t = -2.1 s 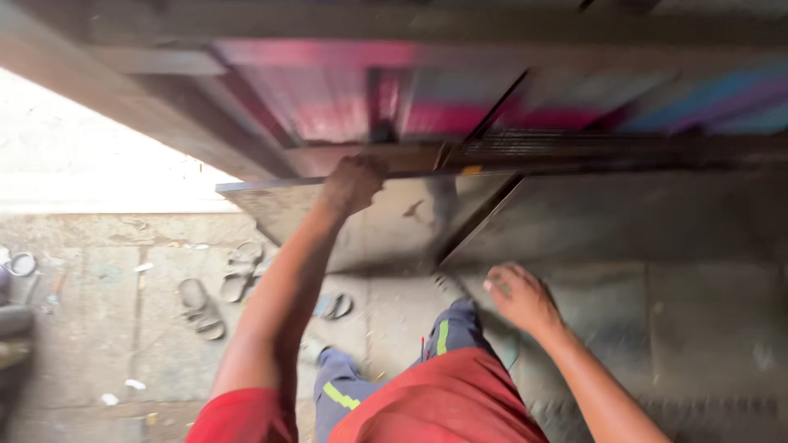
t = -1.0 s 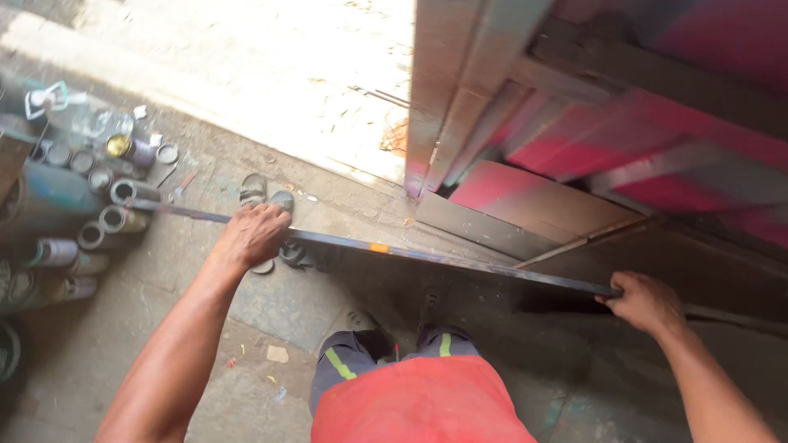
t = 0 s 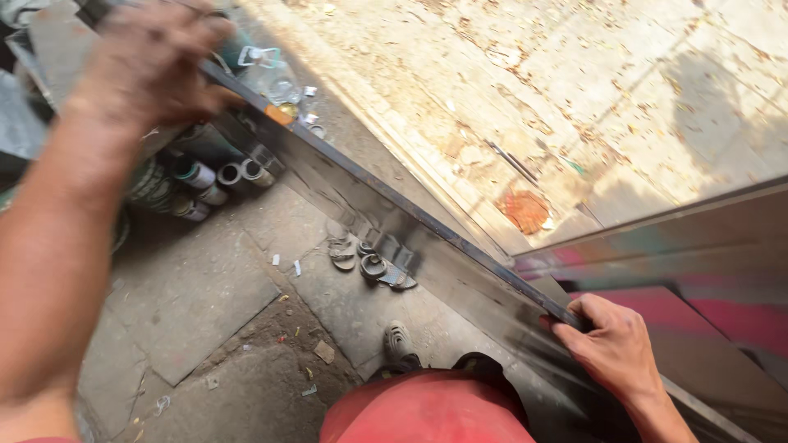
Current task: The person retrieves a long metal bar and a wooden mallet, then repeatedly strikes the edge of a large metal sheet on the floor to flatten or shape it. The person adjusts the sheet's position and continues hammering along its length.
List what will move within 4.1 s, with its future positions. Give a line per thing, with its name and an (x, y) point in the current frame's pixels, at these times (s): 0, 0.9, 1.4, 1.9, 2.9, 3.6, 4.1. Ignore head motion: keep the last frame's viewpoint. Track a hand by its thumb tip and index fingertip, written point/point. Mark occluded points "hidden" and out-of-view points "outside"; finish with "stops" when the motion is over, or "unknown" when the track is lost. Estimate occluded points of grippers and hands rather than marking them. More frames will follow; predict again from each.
large shiny metal sheet: (376, 224) (187, 311) (12, 394) outside outside outside outside
left hand: (242, 102)/(227, 26) (104, 306)/(70, 290) outside outside outside outside outside
right hand: (555, 322)/(577, 322) (378, 337)/(394, 331) (220, 336)/(231, 318) (32, 404)/(44, 387) outside outside outside

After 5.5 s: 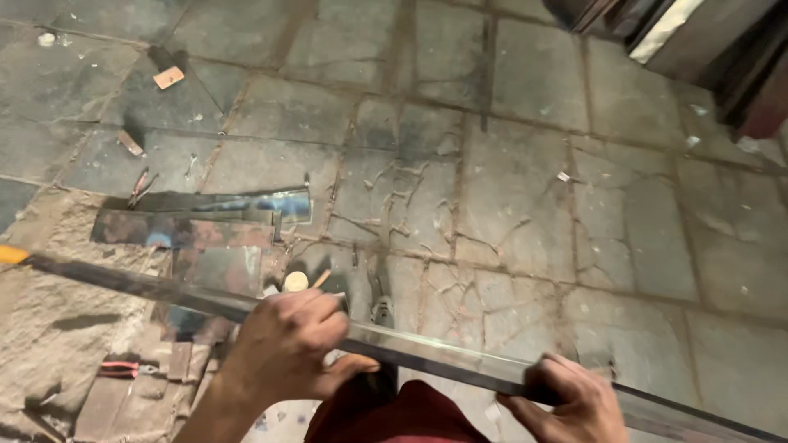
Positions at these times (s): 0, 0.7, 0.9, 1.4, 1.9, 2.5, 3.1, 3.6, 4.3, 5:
large shiny metal sheet: (419, 352) (431, 42) outside outside outside outside outside (347, 111) stops
long flat metal bar: (206, 94) (206, 94) (206, 94) (206, 94) (206, 94) (206, 94) (206, 94) (206, 94) (206, 94) (210, 154)
wooden mallet: (167, 75) (167, 75) (167, 75) (167, 75) (167, 75) (167, 75) (167, 75) (167, 75) (167, 75) (159, 108)
left hand: (374, 366)/(314, 347) (419, 20)/(380, 11) outside outside outside outside outside (219, 34)/(214, 41) (166, 92)/(163, 96) (174, 137)/(172, 133)
right hand: (500, 397)/(528, 392) (489, 74)/(505, 69) (464, 25)/(479, 22) outside outside outside outside (332, 46)/(339, 50) (216, 118)/(224, 122) (219, 168)/(232, 161)

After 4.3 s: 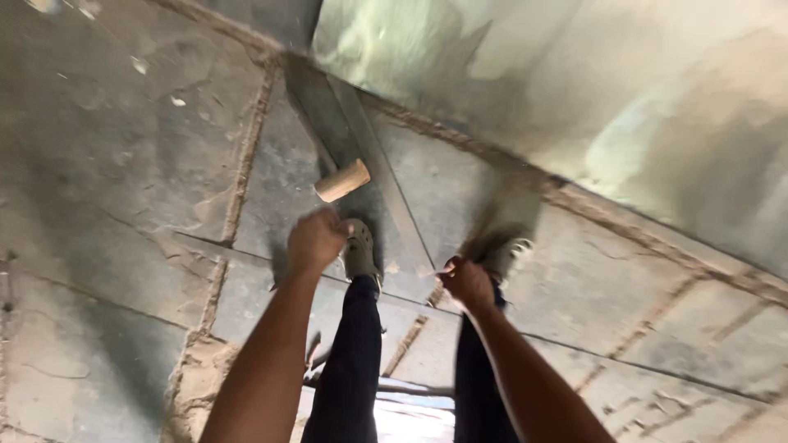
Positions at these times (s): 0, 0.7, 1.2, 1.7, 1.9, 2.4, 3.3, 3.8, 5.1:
long flat metal bar: (382, 175) (372, 185) (360, 240) (482, 51) outside outside outside outside outside
wooden mallet: (339, 176) (325, 235) (335, 289) (327, 277) (322, 269) hidden outside outside outside
left hand: (350, 232)/(338, 224) (347, 257)/(340, 237) (352, 296)/(322, 281) unknown
right hand: (436, 274)/(443, 267) (404, 276)/(424, 264) (390, 310)/(398, 307) (649, 244)/(653, 206) outside unknown

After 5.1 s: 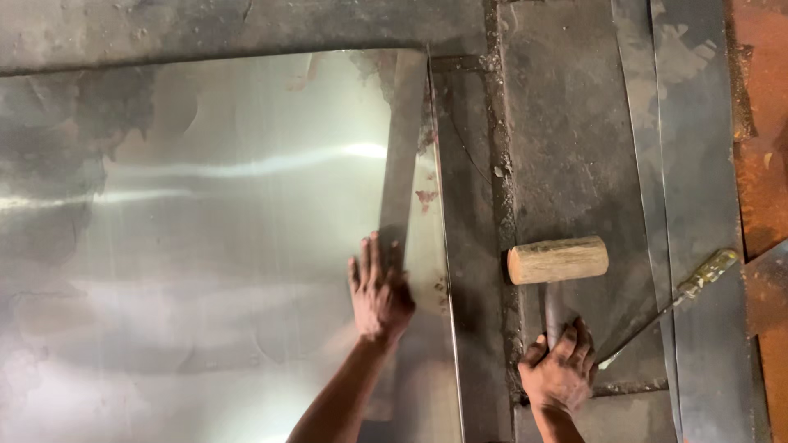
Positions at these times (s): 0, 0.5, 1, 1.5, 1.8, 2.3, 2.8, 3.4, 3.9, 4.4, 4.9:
long flat metal bar: (398, 197) (432, 230) (431, 236) (428, 208) (429, 204) (429, 199) (431, 206) (438, 270) (441, 305) (442, 312) (448, 308)
wooden mallet: (557, 271) (554, 266) (575, 232) (517, 110) (522, 78) (525, 15) (468, 92) (528, 247) (616, 363) (574, 408) (505, 375)
left hand: (399, 275)/(391, 242) (413, 238)/(405, 195) (409, 241)/(404, 190) (410, 243)/(404, 189) (410, 245)/(403, 190) (415, 249)/(405, 195) (417, 250)/(408, 195) (420, 276)/(417, 224) (426, 281)/(419, 225) (429, 275)/(419, 235) (438, 284)/(429, 232)
right hand: (543, 338)/(573, 324) (541, 338)/(569, 324) (537, 312)/(543, 308) (485, 180)/(485, 180) (483, 152)/(482, 155) (473, 101)/(470, 104) (453, 180)/(467, 169) (528, 341)/(527, 323) (541, 431)/(551, 406) outside outside

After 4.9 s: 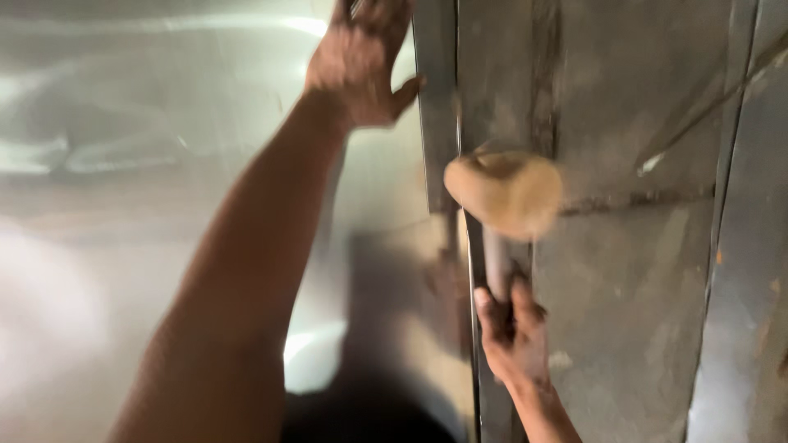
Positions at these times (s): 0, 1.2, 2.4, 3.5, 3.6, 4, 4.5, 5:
long flat metal bar: (437, 92) (435, 38) outside outside outside outside outside outside
wooden mallet: (502, 203) (505, 86) outside outside outside outside outside outside
left hand: (422, 79)/outside (419, 68)/outside (425, 71)/outside outside outside outside outside outside
right hand: (486, 300)/(508, 289) (480, 192)/(492, 185) (488, 32)/(488, 27) (470, 19)/outside outside outside outside outside

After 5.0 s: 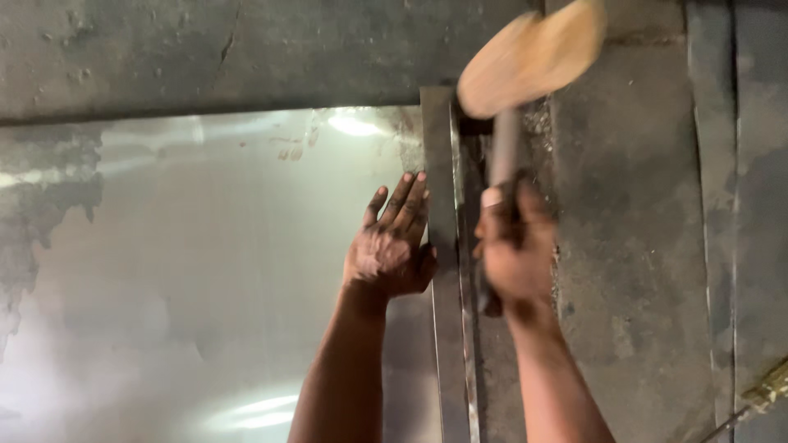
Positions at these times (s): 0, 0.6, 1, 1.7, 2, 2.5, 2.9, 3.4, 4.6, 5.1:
long flat metal bar: (447, 265) (450, 275) (452, 307) (453, 323) (456, 374) (451, 358) (452, 364) (445, 357) (366, 413) (374, 369)
wooden mallet: (526, 71) (545, 152) (607, 285) outside outside outside outside outside outside outside
left hand: (429, 252)/(422, 194) (417, 249)/(423, 188) (422, 237)/(425, 178) (429, 215)/(416, 204) (431, 308)/(419, 272) (430, 332)/(418, 283) (418, 328)/(408, 286) (418, 360)/(403, 321) outside outside
right hand: (489, 209)/(484, 203) (498, 274)/(498, 261) (517, 376)/(533, 344) outside outside outside outside outside outside outside

